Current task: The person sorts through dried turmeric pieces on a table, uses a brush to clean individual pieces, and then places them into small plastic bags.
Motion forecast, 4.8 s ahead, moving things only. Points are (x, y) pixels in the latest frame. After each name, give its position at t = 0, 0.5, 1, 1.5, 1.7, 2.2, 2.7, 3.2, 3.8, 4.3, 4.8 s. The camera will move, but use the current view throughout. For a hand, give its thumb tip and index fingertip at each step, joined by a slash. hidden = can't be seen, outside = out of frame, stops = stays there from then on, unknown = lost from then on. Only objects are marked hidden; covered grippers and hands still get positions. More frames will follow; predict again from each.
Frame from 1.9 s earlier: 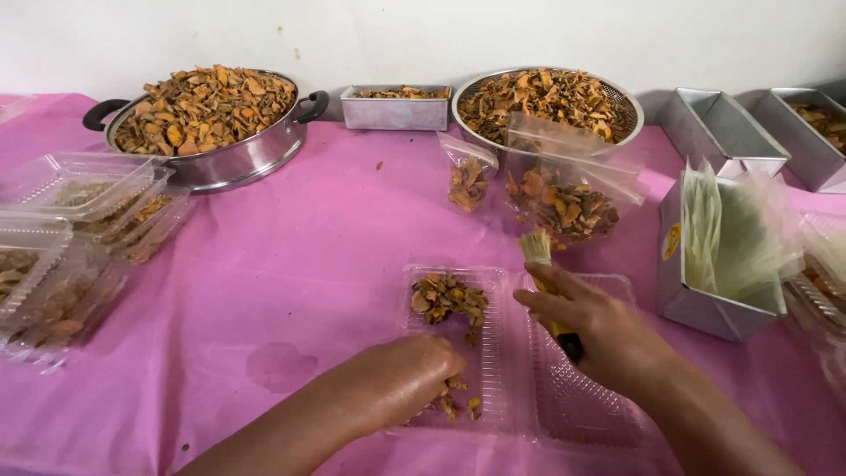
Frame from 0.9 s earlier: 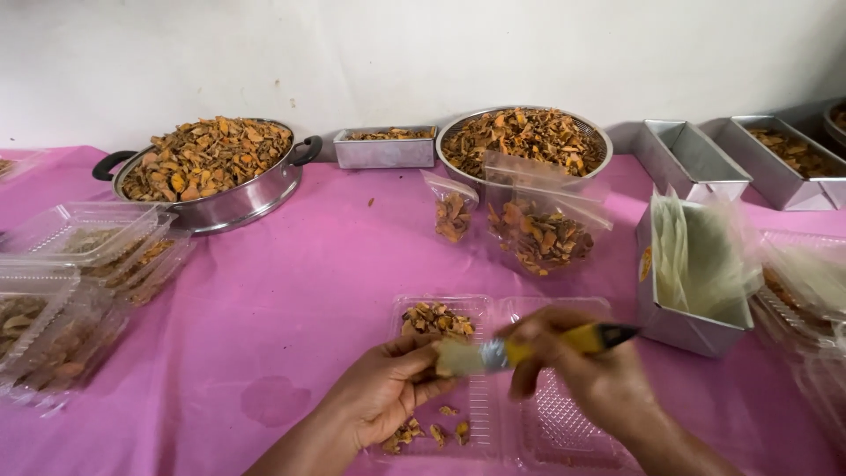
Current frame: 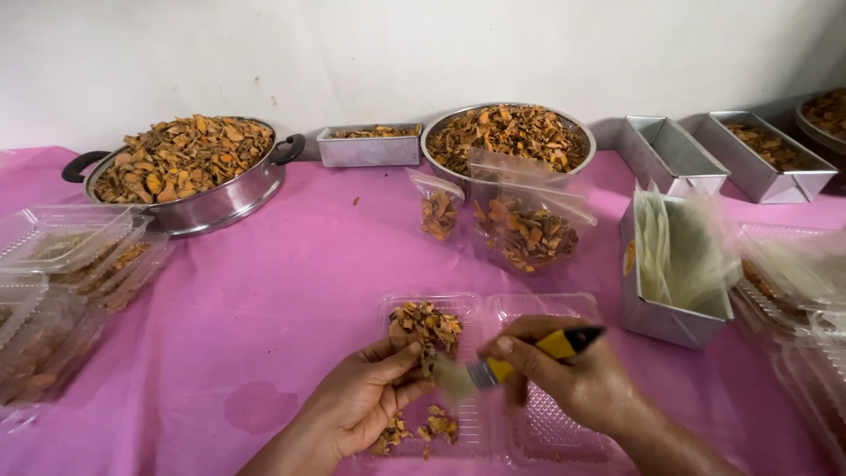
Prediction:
yellow-handled paintbrush: (520, 361) (527, 359) (541, 338) (530, 347) (522, 359) (565, 303) (572, 293) (532, 348) (503, 381) stops
pinch of dried turmeric pieces: (426, 354) (427, 365) (430, 373) (428, 397) (416, 394) (440, 321) hidden hidden hidden hidden hidden
left hand: (415, 351)/(420, 343) (419, 352)/(423, 346) (428, 361)/(439, 352) (428, 384)/(436, 375) (419, 375)/(427, 368) (439, 317)/(445, 314) (438, 323)/(443, 335) (413, 442)/(462, 429) (386, 457)/(407, 468) (377, 453)/(421, 406) (385, 456)/(432, 446)
right hand: (498, 341)/(481, 352) (509, 329)/(491, 340) (518, 326)/(498, 331) (511, 325)/(494, 333) (512, 343)/(492, 345) (552, 280)/(532, 285) (558, 271)/(538, 278) (507, 338)/(493, 334) (477, 374)/(481, 392) stops

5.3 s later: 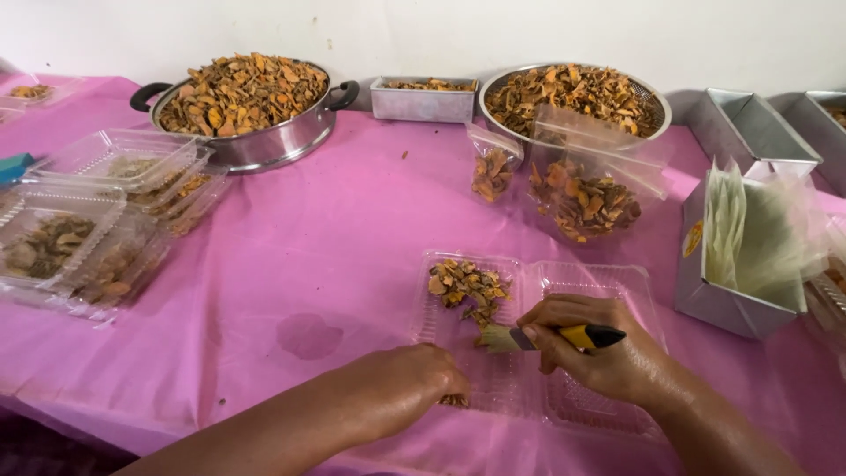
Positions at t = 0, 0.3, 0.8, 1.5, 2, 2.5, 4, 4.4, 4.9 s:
yellow-handled paintbrush: (551, 337) (549, 338) (552, 335) (571, 306) (574, 319) (574, 305) (569, 320) (564, 324) (563, 325)
pinch of dried turmeric pieces: hidden hidden (444, 389) (473, 330) (465, 325) (469, 322) hidden hidden hidden
left hand: (438, 406)/(455, 415) (425, 397)/(475, 403) (435, 393)/(424, 408) (471, 326)/(478, 302) (459, 315)/(469, 294) (465, 314)/(469, 294) (452, 377)/(491, 359) (448, 373)/(488, 362) (421, 371)/(459, 386)
right hand: (526, 329)/(523, 344) (525, 330)/(524, 345) (526, 330)/(520, 337) (562, 291)/(539, 295) (561, 288)/(536, 300) (563, 285)/(539, 287) (540, 310)/(535, 312) (535, 313)/(536, 321) (534, 315)/(533, 327)

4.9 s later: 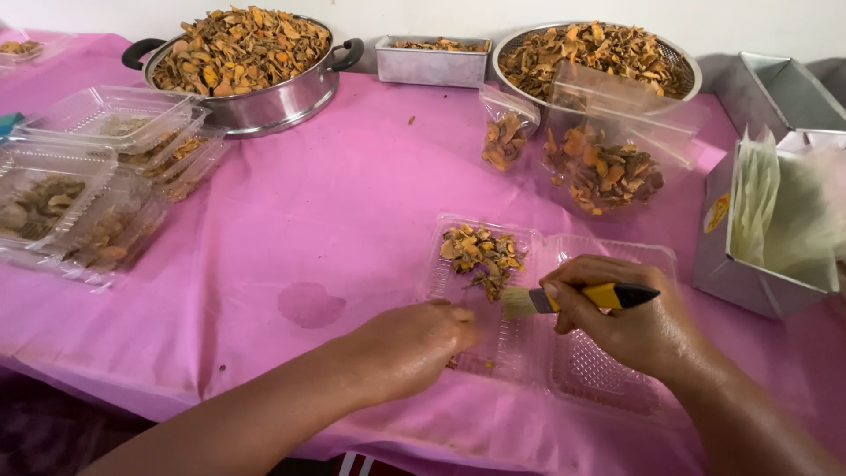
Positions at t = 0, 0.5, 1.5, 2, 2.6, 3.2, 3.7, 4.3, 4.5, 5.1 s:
left hand: (427, 342)/(466, 358) (425, 347)/(484, 353) (461, 354)/(513, 363) (445, 352)/(499, 369) (410, 348)/(426, 367) (436, 357)/(459, 371) (401, 345)/(418, 349) (419, 332)/(472, 360) (405, 336)/(422, 349) (431, 338)/(444, 362)
right hand: (549, 288)/(547, 299) (547, 289)/(543, 299) (546, 292)/(544, 304) (545, 291)/(543, 304) (533, 290)/(536, 302) (544, 290)/(551, 305) (543, 290)/(543, 303) (548, 286)/(553, 316) (546, 288)/(544, 302) (551, 290)/(552, 307)

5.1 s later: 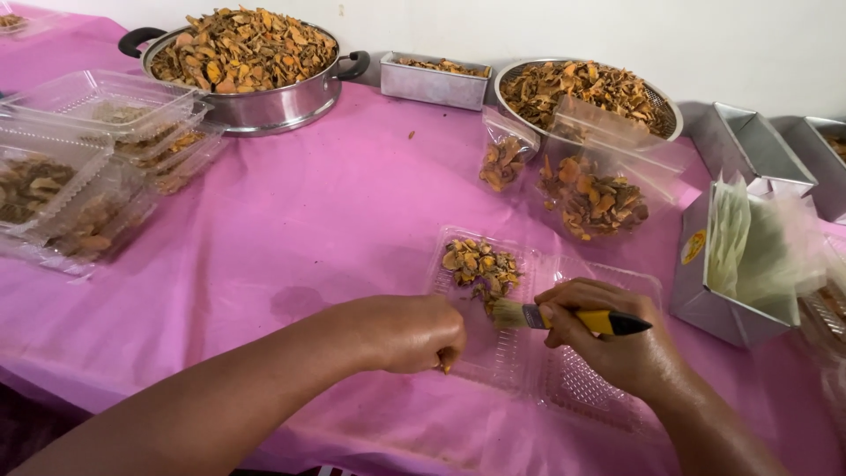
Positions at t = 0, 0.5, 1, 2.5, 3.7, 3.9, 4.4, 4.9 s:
yellow-handled paintbrush: (571, 319) (606, 291) (582, 303) (616, 289) (561, 329) (594, 309) (619, 290) (618, 292)
dried turmeric slice: (446, 365) (459, 318) (474, 290) hidden hidden hidden hidden hidden
left hand: (425, 352)/(437, 376) (472, 313)/(481, 306) (477, 281)/(479, 271) (485, 258)/(504, 256) (415, 355)/(414, 373) (462, 336)/(453, 346) (497, 255)/(512, 248) (437, 331)/(434, 348)
right hand: (546, 310)/(546, 327) (596, 274)/(576, 271) (577, 287)/(552, 283) (594, 274)/(587, 267) (536, 327)/(532, 328) (576, 306)/(563, 308) (606, 268)/(590, 264) (600, 268)/(588, 263)

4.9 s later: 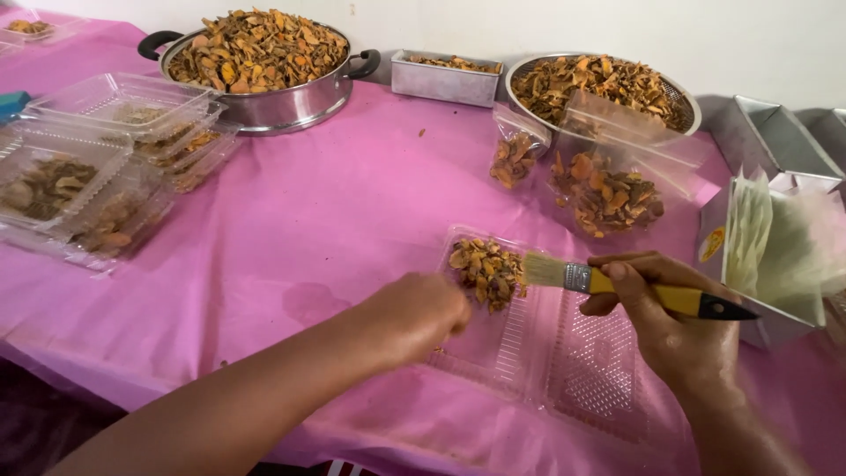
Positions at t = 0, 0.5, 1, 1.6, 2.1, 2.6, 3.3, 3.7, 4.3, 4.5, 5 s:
yellow-handled paintbrush: (629, 288) (624, 291) (622, 292) (616, 290) (643, 283) (653, 284) (653, 277) (556, 277) (593, 311) (664, 286) (548, 241)
open clear plastic clamshell container: (550, 337) (550, 337) (550, 337) (550, 337) (535, 335) (547, 338) (552, 340) (547, 343) (560, 354) (549, 351) (526, 330)
left hand: (445, 327)/(443, 344) (415, 346)/(424, 355) (407, 357)/(409, 370) (513, 281)/(517, 256) (477, 243)/(503, 232) (455, 233)/(465, 218) (463, 243)/(471, 249) (460, 245)/(469, 251) (464, 245)/(463, 259) (451, 247)/(450, 259) (414, 235)/(418, 238)
right hand: (611, 264)/(599, 259) (604, 270)/(592, 264) (602, 274)/(593, 269) (600, 276)/(585, 269) (625, 259)/(613, 255) (629, 264)/(618, 266) (624, 264)/(620, 265) (538, 288)/(525, 259) (574, 321)/(553, 299) (628, 289)/(620, 276) (519, 250)/(518, 235)

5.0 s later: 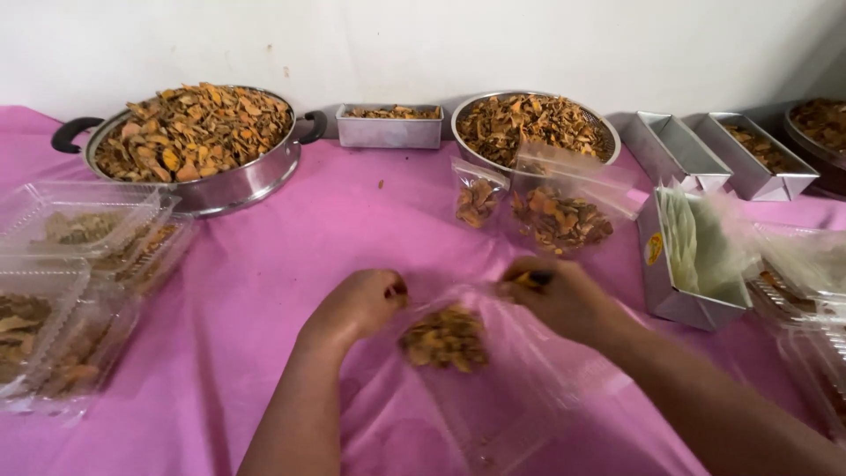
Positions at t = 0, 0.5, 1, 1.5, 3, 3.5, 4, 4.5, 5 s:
yellow-handled paintbrush: (526, 280) (489, 297) (543, 347) (520, 292) (465, 370) (462, 381) stops
open clear plastic clamshell container: (529, 370) (445, 359) (458, 349) (479, 337) (486, 344) (490, 350) stops
left hand: (405, 299)/(406, 299) (394, 296)/(381, 286) (379, 277)/(374, 279) (385, 266)/(369, 241) (394, 291)/(378, 295) (408, 283)/(401, 281) (411, 285)/(407, 280) (411, 285)/(406, 278) (476, 304)/(450, 214)
right hand: (504, 295)/(500, 281) (475, 316)/(462, 307) (517, 375)/(514, 333) (530, 303)/(506, 302) (478, 367)/(446, 349) (676, 245)/(681, 230) (718, 253)/(731, 243) (727, 269)/(738, 238) (655, 263)/(643, 246)

